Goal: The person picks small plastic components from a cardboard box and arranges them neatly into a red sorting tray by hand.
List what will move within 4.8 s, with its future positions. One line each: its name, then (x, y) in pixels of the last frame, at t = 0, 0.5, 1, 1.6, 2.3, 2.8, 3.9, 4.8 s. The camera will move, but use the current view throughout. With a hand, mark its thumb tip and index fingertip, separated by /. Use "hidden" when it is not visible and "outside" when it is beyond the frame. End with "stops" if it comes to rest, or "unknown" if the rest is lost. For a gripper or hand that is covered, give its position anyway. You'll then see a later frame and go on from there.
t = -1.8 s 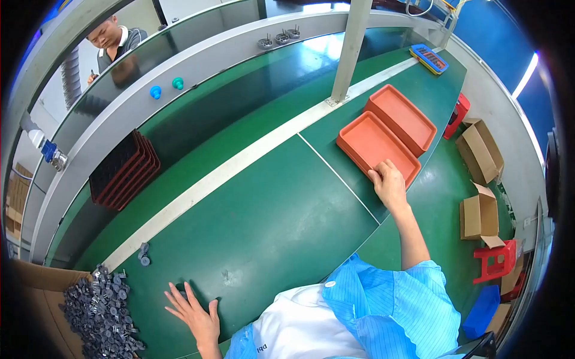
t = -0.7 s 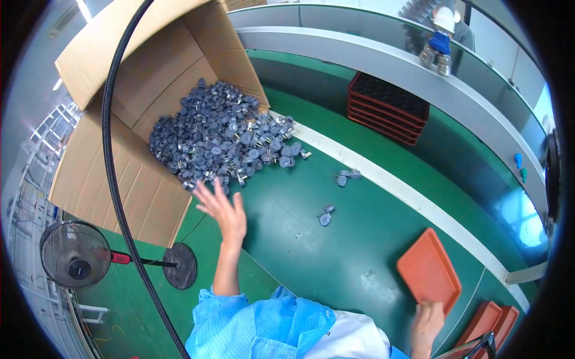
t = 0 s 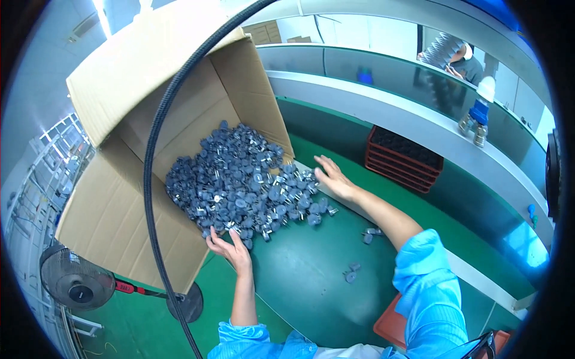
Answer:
bunch of grey plastic components: (279, 197) (267, 205) (288, 228) (314, 241) (319, 253) (314, 259) (383, 256) (413, 334)
left hand: (231, 230)/(210, 227) (233, 224)/(211, 220) (255, 220)/(238, 211) (272, 222)/(266, 212) (308, 267)/(287, 237) (317, 268)/(311, 250) (358, 274)/(366, 257) (393, 328)/(410, 311)
right hand: (314, 171)/(315, 157) (279, 190)/(276, 178) (301, 225)/(294, 210) (343, 242)/(336, 220) (329, 279)/(313, 248) (330, 265)/(313, 244) (386, 262)/(387, 236) (428, 330)/(431, 321)

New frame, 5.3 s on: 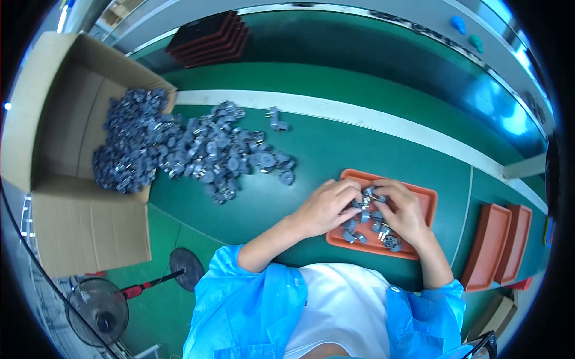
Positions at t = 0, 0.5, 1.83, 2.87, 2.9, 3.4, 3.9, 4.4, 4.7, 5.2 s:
bunch of grey plastic components: (368, 220) (364, 223) (366, 232) (366, 232) (366, 232) (366, 232) (366, 232) hidden hidden hidden
left hand: (356, 212)/(357, 200) (346, 202)/(350, 192) (356, 202)/(359, 186) (346, 198)/(352, 179) (346, 199)/(352, 180) (346, 198)/(349, 183) (350, 199)/(353, 182) (362, 240)/(370, 229) (365, 239)/(370, 223) (365, 239)/(369, 222)
right hand: (377, 205)/(376, 194) (371, 197)/(368, 187) (381, 206)/(386, 203) (386, 215)/(384, 205) (385, 213)/(384, 205) (393, 206)/(392, 201) (382, 207)/(380, 198) (384, 194)/(377, 189) (382, 196)/(374, 196) (390, 207)/(380, 197)

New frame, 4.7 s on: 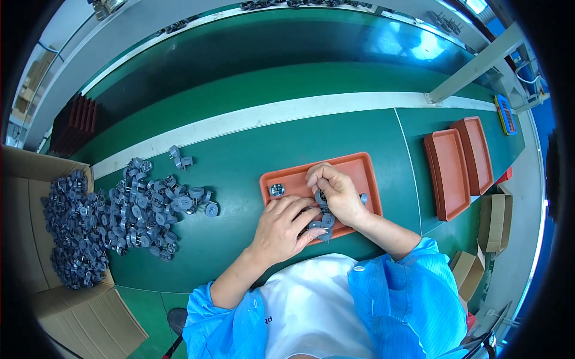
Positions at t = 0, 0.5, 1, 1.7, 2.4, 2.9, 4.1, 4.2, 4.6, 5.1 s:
grey round plug component: (321, 196) (312, 193) (290, 185) (289, 181) (300, 177) (303, 177) (290, 181) stops
grey round plug component: hidden hidden hidden (318, 198) (363, 198) (321, 175) (305, 177) stops
grey round plug component: hidden hidden hidden hidden hidden hidden (342, 195) (347, 182) (338, 174) (333, 170)
left hand: (320, 229)/(317, 213) (321, 230)/(315, 213) (279, 195)/(273, 179) (295, 193)/(286, 166) (305, 187)/(299, 163) (311, 187)/(305, 163) (324, 204)/(320, 199) (326, 206)/(319, 200) (320, 217)/(320, 199) (321, 243)/(321, 216)
right hand: (318, 181)/(310, 185) (331, 187)/(316, 184) (295, 182)/(298, 178) (320, 196)/(322, 191) (366, 205)/(361, 195) (328, 186)/(322, 179) (337, 209)/(342, 197) (342, 194)/(349, 184) (341, 185)/(341, 176) (330, 207)/(328, 200)

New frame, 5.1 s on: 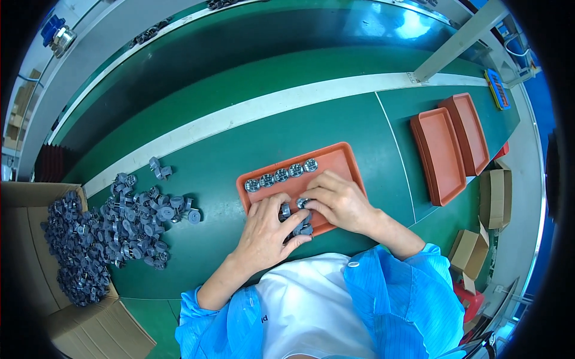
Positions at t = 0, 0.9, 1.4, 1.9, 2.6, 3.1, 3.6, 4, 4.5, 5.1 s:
grey round plug component: (303, 203) (330, 179) (325, 161) stops
grey round plug component: hidden hidden hidden (316, 203) (317, 186) (342, 175) (338, 157) stops
left hand: (308, 240)/(304, 213) (312, 239)/(304, 210) (313, 232)/(303, 209) (306, 227)/(311, 218) (306, 227)/(311, 217) (303, 228)/(310, 215) (291, 241)/(273, 212) (276, 239)/(278, 222) (289, 233)/(283, 219) (278, 229)/(276, 222)
right hand: (313, 203)/(310, 196) (342, 185)/(341, 175) (333, 163)/(333, 156) (326, 213)/(319, 201) (319, 195)/(322, 177) (348, 184)/(349, 180) (312, 216)/(307, 198) (316, 213)/(301, 199) (300, 226)/(294, 213) (311, 214)/(306, 203)

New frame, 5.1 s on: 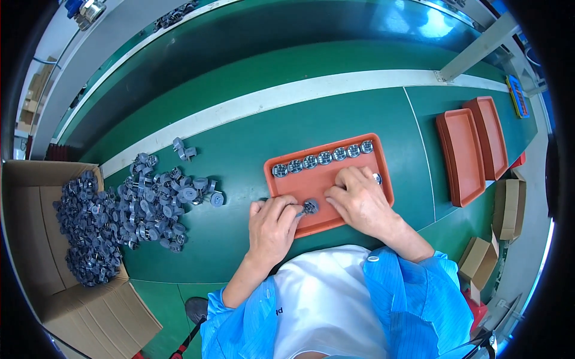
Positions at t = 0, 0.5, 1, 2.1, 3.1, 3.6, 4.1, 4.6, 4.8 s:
grey round plug component: (299, 213) (300, 210) (296, 200) (281, 183) stops
grey round plug component: (310, 206) (312, 208) (318, 200) (296, 179) stops
grey round plug component: hidden hidden hidden hidden hidden hidden hidden (314, 210) (320, 191)
left hand: (300, 216)/(300, 209) (301, 223)/(303, 215) (299, 216)/(295, 208) (284, 196)/(284, 189) (311, 221)/(313, 207) (313, 218)/(312, 204) (320, 218)/(317, 202) (316, 221)/(308, 201) (304, 222)/(301, 206)
right hand: (335, 204)/(331, 192) (322, 216)/(318, 205) (325, 214)/(323, 202) (309, 191)/(304, 183) (336, 216)/(329, 193) (358, 197)/(353, 187) (362, 191)/(353, 180) (325, 214)/(321, 205) (324, 203)/(325, 194)

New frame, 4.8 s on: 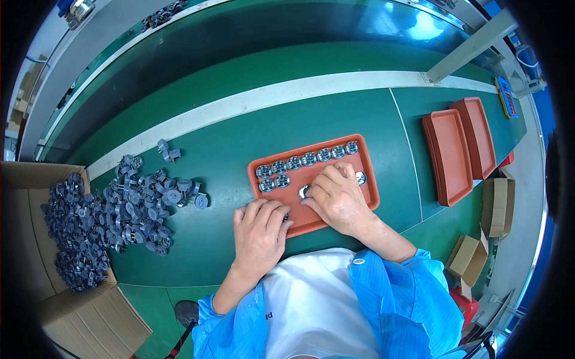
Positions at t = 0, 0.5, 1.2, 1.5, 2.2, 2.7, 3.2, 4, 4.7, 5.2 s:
grey round plug component: (305, 192) (299, 175) stops
grey round plug component: (286, 217) (285, 211) (298, 211) (318, 173) (313, 173) stops
grey round plug component: hidden hidden hidden hidden (336, 201) (334, 184) (327, 167) stops
grey round plug component: hidden hidden hidden hidden hidden (306, 214) (302, 210) (332, 193) (341, 164) (341, 164)
grey round plug component: hidden hidden hidden hidden hidden hidden hidden hidden (308, 215) (341, 194)
left hand: (290, 223)/(287, 207) (288, 219)/(285, 200) (298, 222)/(289, 207) (309, 222)/(305, 202) (327, 217)/(329, 194) (310, 225)/(307, 203) (311, 228)/(299, 200) (312, 230)/(304, 211) (301, 222)/(302, 210) (307, 222)/(307, 209)
right hand: (310, 204)/(311, 195) (308, 185)/(305, 177) (307, 213)/(309, 206) (328, 172)/(328, 169) (341, 209)/(335, 185) (339, 192)/(336, 182) (333, 185)/(331, 178) (339, 202)/(339, 196) (315, 225)/(311, 207) (343, 192)/(342, 189)

